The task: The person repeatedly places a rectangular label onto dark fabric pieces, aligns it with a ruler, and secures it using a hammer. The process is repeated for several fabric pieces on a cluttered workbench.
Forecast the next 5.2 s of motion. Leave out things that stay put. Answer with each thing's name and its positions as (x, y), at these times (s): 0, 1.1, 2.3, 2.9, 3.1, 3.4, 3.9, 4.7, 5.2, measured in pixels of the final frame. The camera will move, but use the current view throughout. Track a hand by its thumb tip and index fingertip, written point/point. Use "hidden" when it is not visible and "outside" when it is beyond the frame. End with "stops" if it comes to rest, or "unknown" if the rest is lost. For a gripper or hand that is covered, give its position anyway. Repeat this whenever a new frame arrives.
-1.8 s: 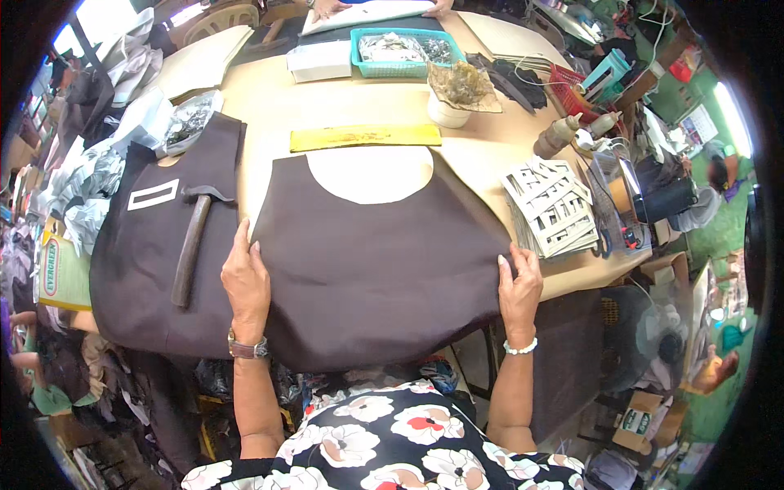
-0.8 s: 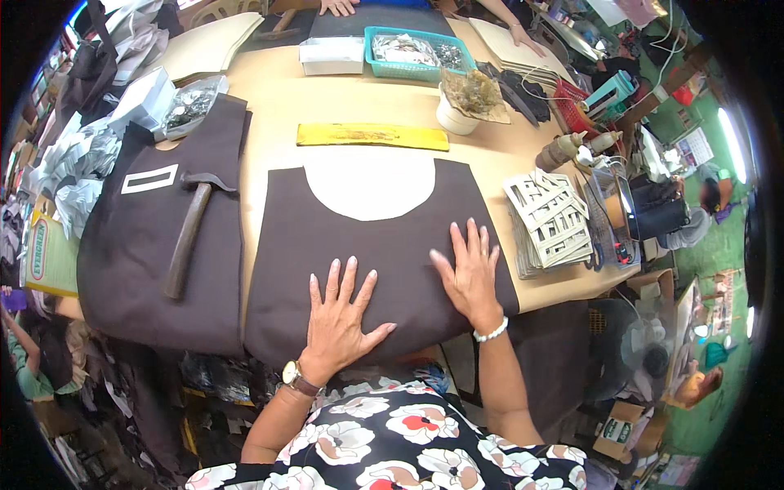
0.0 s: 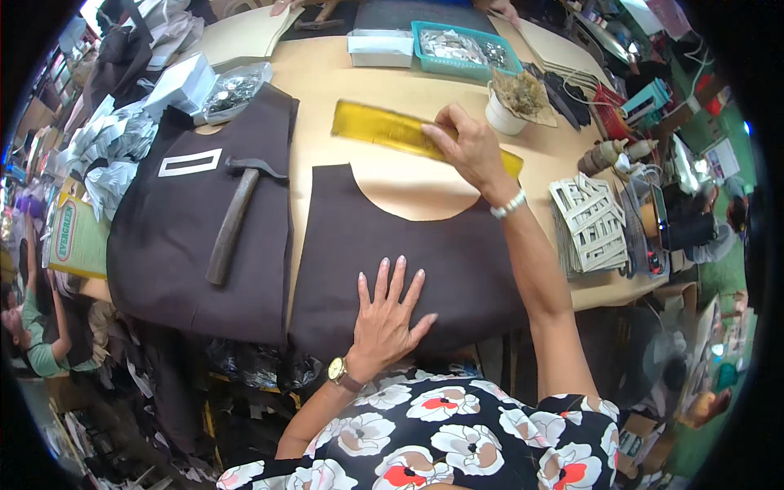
yellow ruler: (423, 137) (436, 252) (426, 245) stops
left hand: (430, 319)/(419, 274) (366, 284)/(345, 249) (356, 280)/(340, 247) (353, 281)/(346, 252) stops
right hand: (424, 134)/(441, 132) (530, 251)/(528, 239) (526, 256)/(528, 239) (524, 259)/(527, 241) (523, 259)/(526, 242) (517, 259)/(514, 249) (511, 260)/(510, 251) stops

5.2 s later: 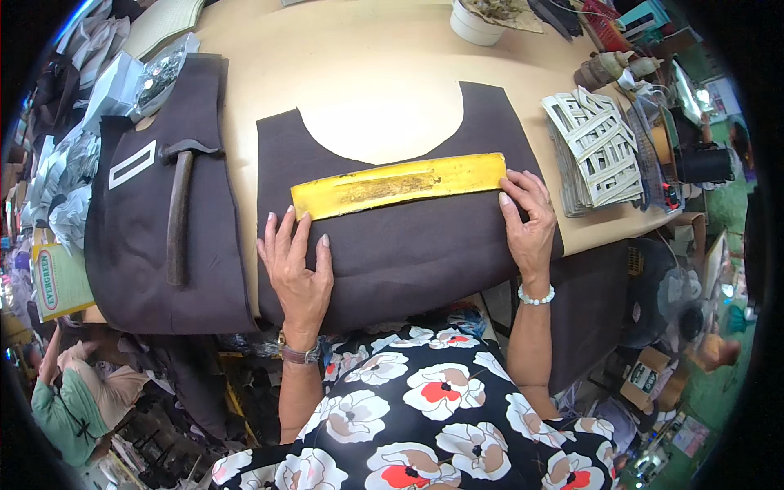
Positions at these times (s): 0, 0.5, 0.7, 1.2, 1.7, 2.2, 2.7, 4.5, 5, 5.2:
white rectangular frame label: hidden hidden hidden hidden hidden hidden (585, 133) (420, 219) (410, 218) (410, 217)
left hand: (320, 242)/(307, 215) (320, 242)/(306, 215) (319, 242)/(306, 216) (322, 242)/(309, 216) (320, 240)/(307, 216) (347, 215)/(339, 190) (354, 207)/(343, 196) (330, 196)/(337, 194) (341, 225)/(338, 190) (344, 229)/(339, 192)
right hand: (503, 196)/(502, 182) (500, 198)/(500, 180) (500, 198)/(500, 180) (501, 198)/(502, 179) (501, 197)/(502, 180) (491, 181)/(498, 168) (557, 146)/(577, 148) (491, 202)/(490, 177) (472, 207)/(477, 181) (472, 206)/(477, 181)

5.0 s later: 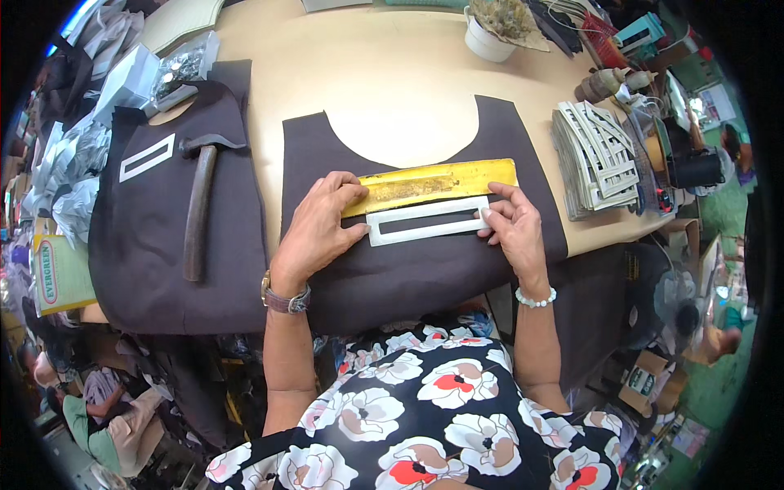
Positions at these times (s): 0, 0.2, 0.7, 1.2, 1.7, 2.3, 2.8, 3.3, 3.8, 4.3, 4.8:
dark brown fabric piece: (419, 254) (419, 254) (419, 254) (419, 254) (419, 254) (419, 254) (419, 254) (419, 254) (419, 254) (419, 254) (432, 272)
yellow ruler: (423, 185) (423, 185) (425, 184) (428, 184) (427, 185) (425, 179) (425, 179) (425, 179) (425, 179) (411, 76) (394, 74)
left hand: (363, 226)/(361, 193) (367, 230)/(362, 194) (365, 231)/(362, 195) (364, 229)/(360, 195) (361, 230)/(359, 196) (358, 256)/(371, 231) (354, 252)/(371, 229) (355, 262)/(374, 238) (330, 267)/(336, 246) (334, 227)/(305, 196) (341, 254)/(320, 232)
right hand: (485, 211)/(488, 188) (485, 211)/(488, 188) (485, 210)/(491, 188) (486, 215)/(501, 192) (484, 215)/(495, 194) (381, 253)/(376, 221) (489, 220)/(489, 191) (407, 263)/(411, 235) (483, 223)/(489, 210) (427, 96)/(433, 71) (529, 201)/(537, 205)

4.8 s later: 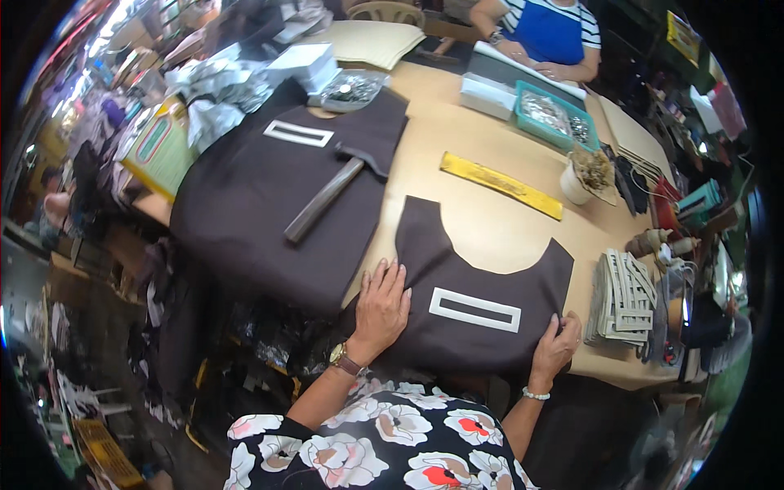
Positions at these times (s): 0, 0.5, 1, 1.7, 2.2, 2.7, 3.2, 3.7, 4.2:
dark brown fabric piece: (472, 331) (298, 352) (179, 236) (293, 214) (300, 199) (304, 205) (301, 203) (306, 206) (305, 213)
white rectangular frame label: (475, 310) (286, 358) (94, 165) (298, 134) (303, 136) (306, 144) (302, 138) stops
left hand: (407, 293)/(400, 269) (163, 336)/(139, 317) (51, 160)/(41, 134) (242, 125)/(243, 98) (262, 119)/(259, 102) (288, 138)/(280, 125) (287, 128)/(277, 120) (336, 142)/(323, 129) (345, 146)/(325, 129)
right hand: (558, 317)/(563, 324) (458, 355)/(483, 331) (183, 231)/(242, 81) (381, 165)/(411, 135) (381, 156)/(411, 137) (385, 163)/(411, 141) (379, 157)/(409, 139) (392, 156)/(406, 148) (340, 204)/(331, 182)

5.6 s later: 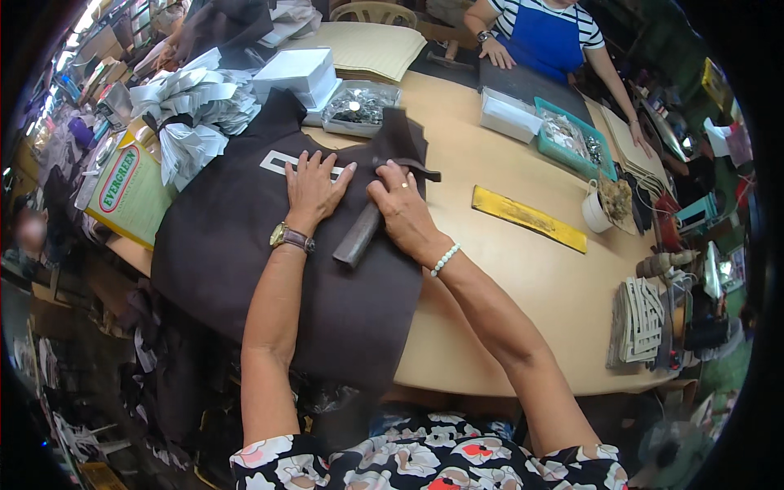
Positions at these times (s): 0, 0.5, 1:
claw hammer: (371, 217) (391, 196) (391, 196)
left hand: (351, 172)/(331, 155) (333, 165)/(324, 151) (307, 140)/(294, 110)
right hand: (379, 203)/(372, 194) (422, 401)/(408, 376) (545, 417)/(569, 402)

